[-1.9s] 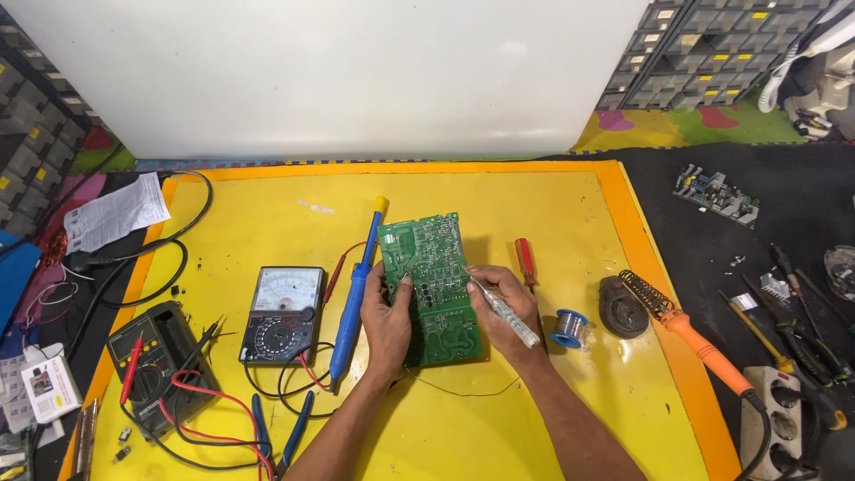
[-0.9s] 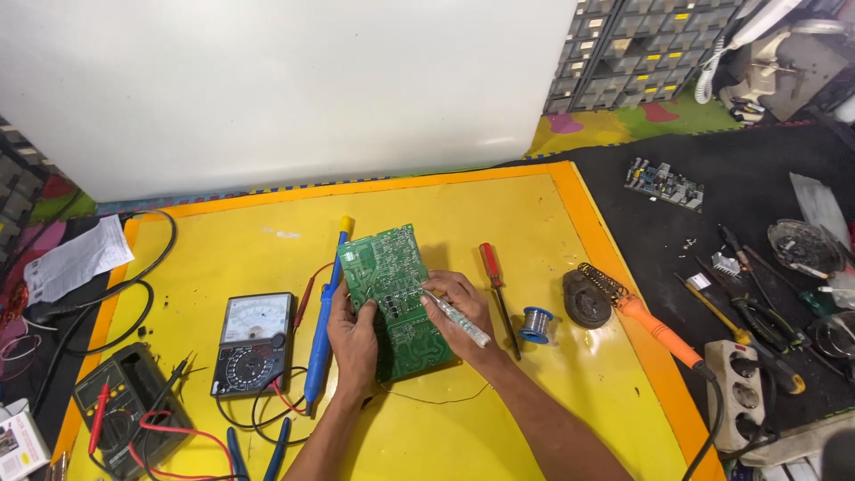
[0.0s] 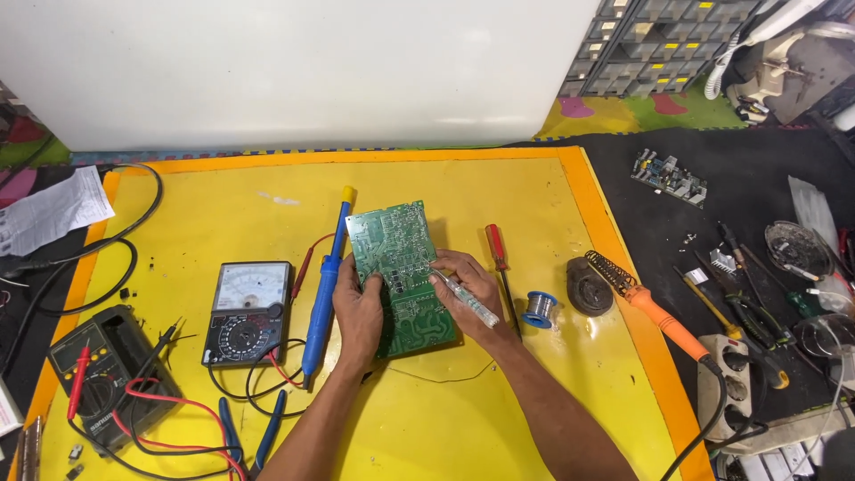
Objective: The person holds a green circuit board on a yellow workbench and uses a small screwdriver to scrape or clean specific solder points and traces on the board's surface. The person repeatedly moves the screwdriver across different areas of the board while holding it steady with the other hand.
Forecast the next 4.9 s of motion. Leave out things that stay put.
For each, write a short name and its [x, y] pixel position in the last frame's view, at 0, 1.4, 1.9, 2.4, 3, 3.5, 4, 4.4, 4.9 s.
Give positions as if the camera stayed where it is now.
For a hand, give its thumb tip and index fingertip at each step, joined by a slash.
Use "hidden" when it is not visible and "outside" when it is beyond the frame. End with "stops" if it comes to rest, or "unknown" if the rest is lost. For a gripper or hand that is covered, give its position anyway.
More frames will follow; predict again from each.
clear-handled tester screwdriver: [466, 298] [462, 302] [460, 305] [476, 295] [477, 299] [481, 298] stops
right hand: [434, 274]/[433, 266] [436, 276]/[432, 265] [432, 279]/[429, 269] [439, 270]/[441, 261] [445, 275]/[449, 269] [446, 274]/[450, 269] [447, 271]/[451, 265] stops

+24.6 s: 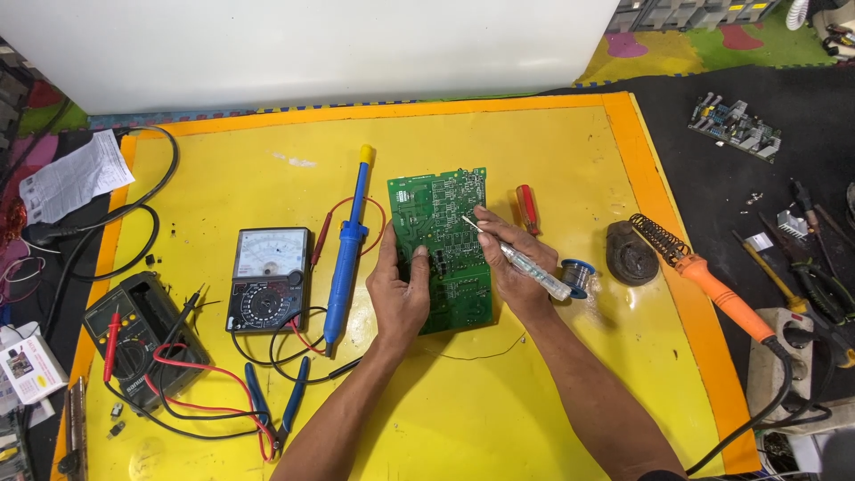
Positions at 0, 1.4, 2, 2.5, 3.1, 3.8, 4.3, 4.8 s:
clear-handled tester screwdriver: [518, 259] [515, 262] [538, 245] stops
right hand: [479, 234]/[478, 226] [473, 236]/[474, 230] [508, 220]/[505, 206] [496, 221]/[492, 214] stops

